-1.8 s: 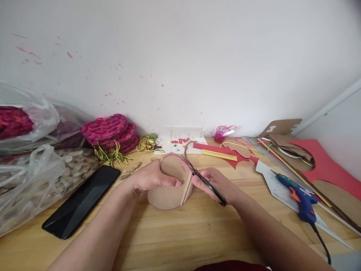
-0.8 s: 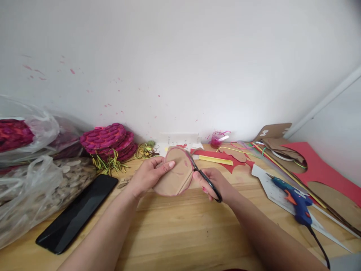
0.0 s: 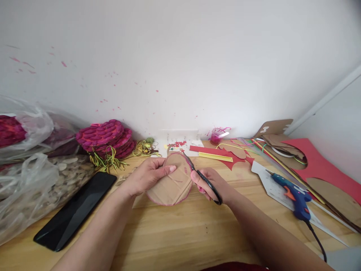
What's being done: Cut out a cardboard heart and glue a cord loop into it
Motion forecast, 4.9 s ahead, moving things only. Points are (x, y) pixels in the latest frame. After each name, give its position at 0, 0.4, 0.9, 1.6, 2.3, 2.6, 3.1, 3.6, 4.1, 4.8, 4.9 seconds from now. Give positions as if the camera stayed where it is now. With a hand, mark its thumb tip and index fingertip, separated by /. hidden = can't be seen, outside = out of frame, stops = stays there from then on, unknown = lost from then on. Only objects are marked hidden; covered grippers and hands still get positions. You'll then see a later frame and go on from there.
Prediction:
brown cardboard heart: (171, 181) (169, 182) (168, 189) (167, 191) (164, 192) (172, 167) (171, 163) (172, 161) (170, 161) (167, 159) (166, 159)
black-handled scissors: (199, 175) (197, 175) (198, 178) (199, 178) (198, 180) (204, 168) (202, 168) (204, 168) (204, 168) (202, 171) (201, 171)
left hand: (176, 167)/(174, 174) (174, 167)/(173, 174) (176, 174)/(178, 179) (177, 176)/(178, 181) (174, 178)/(175, 183) (162, 151)/(167, 152) (178, 160)/(169, 151) (177, 161)/(171, 153) (176, 159)/(169, 150) (172, 159)/(167, 149) (171, 159)/(166, 150)
right hand: (189, 174)/(203, 189) (187, 176)/(205, 186) (187, 181)/(200, 188) (188, 180)/(205, 187) (188, 182)/(206, 188) (191, 166)/(205, 179) (190, 167)/(200, 181) (194, 166)/(201, 181) (195, 168)/(204, 183) (191, 170)/(205, 183) (191, 170)/(205, 182)

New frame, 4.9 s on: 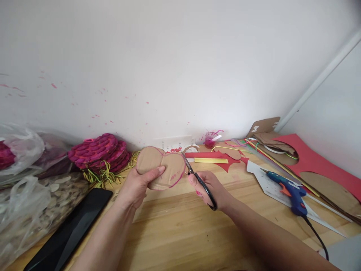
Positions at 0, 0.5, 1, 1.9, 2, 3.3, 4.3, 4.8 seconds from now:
brown cardboard heart: (161, 168) (157, 168) (161, 173) (158, 174) (157, 175) (161, 173) (157, 173) (156, 173)
black-handled scissors: (196, 177) (194, 180) (196, 180) (195, 184) (195, 184) (193, 185) (191, 189) (191, 188)
left hand: (165, 168)/(161, 159) (161, 168)/(157, 156) (165, 174)/(163, 163) (161, 176)/(160, 164) (160, 177)/(160, 165) (164, 171)/(163, 162) (160, 171)/(159, 163) (159, 171)/(159, 162)
right hand: (186, 177)/(202, 188) (183, 182)/(202, 189) (185, 183)/(198, 192) (185, 185)/(204, 194) (184, 186)/(203, 194) (182, 190)/(198, 198) (180, 198)/(201, 197) (181, 196)/(199, 200)

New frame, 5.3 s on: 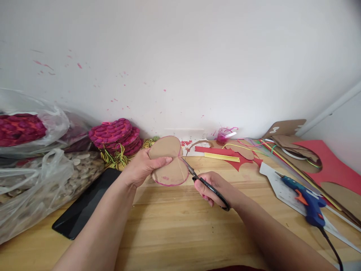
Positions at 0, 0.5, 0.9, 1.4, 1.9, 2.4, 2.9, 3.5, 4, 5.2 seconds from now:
brown cardboard heart: (168, 161) (168, 161) (167, 161) (170, 166) (167, 162) (168, 164) (168, 163) (166, 162) (157, 147) (184, 153)
black-handled scissors: (201, 181) (201, 180) (201, 180) (200, 182) (200, 181) (200, 181) (201, 181) (197, 183) (198, 186) (211, 162)
left hand: (172, 160)/(171, 151) (171, 160)/(170, 151) (171, 159)/(170, 151) (174, 163)/(175, 155) (172, 161)/(172, 152) (174, 161)/(173, 153) (173, 161)/(173, 153) (171, 159)/(171, 151) (160, 144)/(156, 139) (179, 152)/(177, 149)
right hand: (193, 185)/(206, 194) (192, 185)/(208, 192) (191, 186)/(209, 192) (190, 187)/(206, 195) (191, 188)/(206, 194) (191, 187)/(206, 193) (190, 188)/(208, 194) (184, 190)/(205, 192) (188, 191)/(206, 191) (197, 164)/(201, 173)

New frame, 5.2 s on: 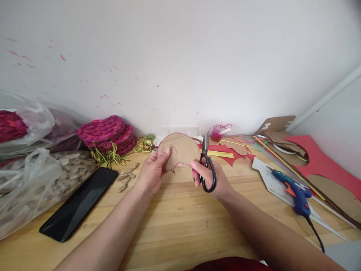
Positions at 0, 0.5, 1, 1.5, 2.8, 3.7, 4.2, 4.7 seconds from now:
brown cardboard heart: (178, 150) (159, 140) (170, 151) (170, 153) stops
black-handled scissors: (205, 159) (200, 176) (194, 183) (194, 185) stops
left hand: (173, 149)/(171, 146) (153, 137)/(151, 136) (164, 145)/(164, 143) (168, 147)/(166, 146) stops
right hand: (191, 161)/(196, 170) (190, 185)/(203, 185) (184, 194)/(201, 191) stops

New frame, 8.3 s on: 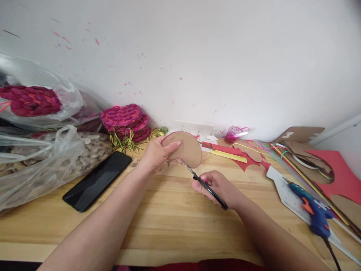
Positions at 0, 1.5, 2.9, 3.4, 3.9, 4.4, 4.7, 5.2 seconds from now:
brown cardboard heart: (183, 148) (183, 149) (181, 149) (184, 142) (192, 149) (200, 159) (204, 167) (201, 156)
black-handled scissors: (201, 182) (201, 183) (199, 183) (219, 157) (226, 154) (236, 149) (237, 150) (239, 151)
left hand: (185, 142)/(180, 139) (184, 142)/(180, 138) (183, 143)/(179, 140) (181, 137)/(177, 139) (189, 143)/(184, 142) (200, 163)/(195, 153) (202, 164)/(198, 162) (199, 158)/(191, 155)
right hand: (190, 187)/(210, 191) (190, 190)/(210, 191) (188, 187)/(205, 192) (206, 159)/(213, 168) (214, 152)/(217, 165) (222, 151)/(222, 159) (223, 151)/(224, 158) (229, 146)/(223, 157)

